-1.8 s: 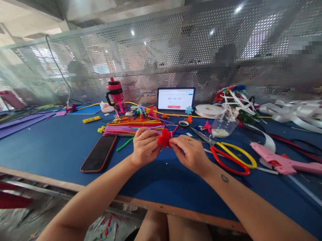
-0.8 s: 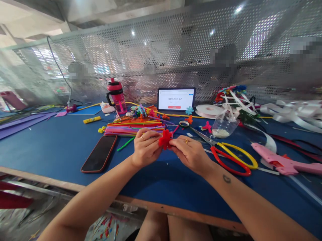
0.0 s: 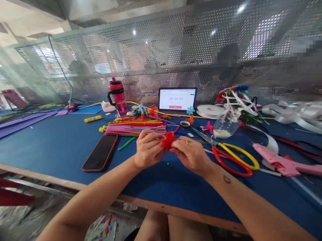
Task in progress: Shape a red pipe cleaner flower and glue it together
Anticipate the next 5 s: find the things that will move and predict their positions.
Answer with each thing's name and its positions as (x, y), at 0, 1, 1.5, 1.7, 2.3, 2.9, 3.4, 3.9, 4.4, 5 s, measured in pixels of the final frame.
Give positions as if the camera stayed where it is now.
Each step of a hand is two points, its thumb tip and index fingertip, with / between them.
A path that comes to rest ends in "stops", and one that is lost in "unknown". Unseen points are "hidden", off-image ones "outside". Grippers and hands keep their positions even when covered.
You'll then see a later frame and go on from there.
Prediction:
right hand: (171, 149)/(171, 151) (176, 144)/(173, 147) (171, 150)/(172, 155) (171, 149)/(173, 158) (171, 149)/(175, 162) (171, 142)/(172, 151) (173, 138)/(172, 143) (174, 139)/(171, 141) (174, 139)/(171, 144) (174, 139)/(174, 147)

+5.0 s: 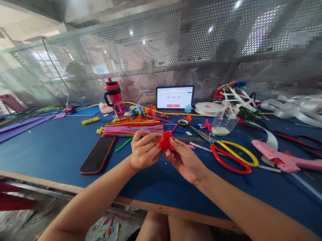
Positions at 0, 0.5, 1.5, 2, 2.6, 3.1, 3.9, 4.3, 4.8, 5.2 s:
left hand: (164, 147)/(165, 148) (161, 146)/(166, 146) (162, 146)/(164, 146) (163, 147)/(166, 148) (163, 146)/(165, 146) (161, 146)/(166, 146) (161, 145)/(165, 144) (162, 141)/(162, 143) stops
right hand: (169, 138)/(170, 147) (170, 137)/(170, 148) (169, 138)/(169, 148) (171, 138)/(172, 144) (172, 136)/(172, 147) (170, 136)/(172, 145) (168, 136)/(167, 143) (173, 131)/(170, 139) (166, 147)/(167, 141) (170, 145)/(166, 142)

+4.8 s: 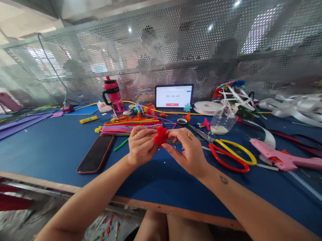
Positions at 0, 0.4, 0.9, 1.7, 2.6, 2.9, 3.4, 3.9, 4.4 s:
right hand: (165, 146)/(166, 140) (169, 144)/(165, 141) (169, 144)/(164, 142) (171, 141)/(167, 140) (165, 141)/(166, 142) (165, 141)/(165, 144) (166, 141)/(165, 143) (172, 132)/(167, 137) (166, 140)/(163, 140)

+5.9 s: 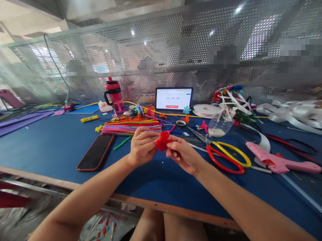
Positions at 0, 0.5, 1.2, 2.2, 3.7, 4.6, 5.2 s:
red pipe cleaner flower: (164, 141) (161, 138) (161, 139) (161, 140) (160, 135) stops
left hand: (159, 143)/(163, 144) (155, 139)/(159, 143) (158, 141)/(160, 142) (158, 142)/(160, 144) (157, 137)/(161, 140) stops
right hand: (165, 145)/(164, 143) (166, 139)/(165, 144) (165, 139)/(162, 151) (165, 142)/(164, 152) (169, 140)/(168, 149) (167, 144)/(163, 133) (168, 144)/(164, 134)

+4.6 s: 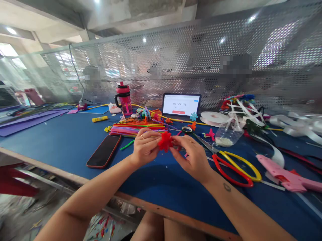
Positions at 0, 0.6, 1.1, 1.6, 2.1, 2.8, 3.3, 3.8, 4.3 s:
right hand: (172, 149)/(169, 138) (173, 149)/(170, 139) (173, 145)/(173, 137) (172, 143)/(172, 147) (171, 144)/(170, 146) (171, 146)/(170, 145) (171, 146)/(172, 145) (176, 137)/(172, 139) (172, 141)/(171, 144)

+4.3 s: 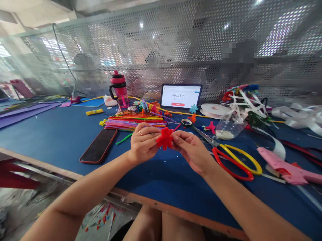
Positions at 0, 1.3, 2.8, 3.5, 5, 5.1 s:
red pipe cleaner flower: (165, 139) (165, 137) (162, 135) (165, 140) (163, 132) (164, 134)
right hand: (172, 136)/(171, 138) (171, 145)/(166, 150) (171, 144)/(173, 137) (169, 148)/(169, 139) (169, 139)/(165, 151) (165, 141)/(163, 144)

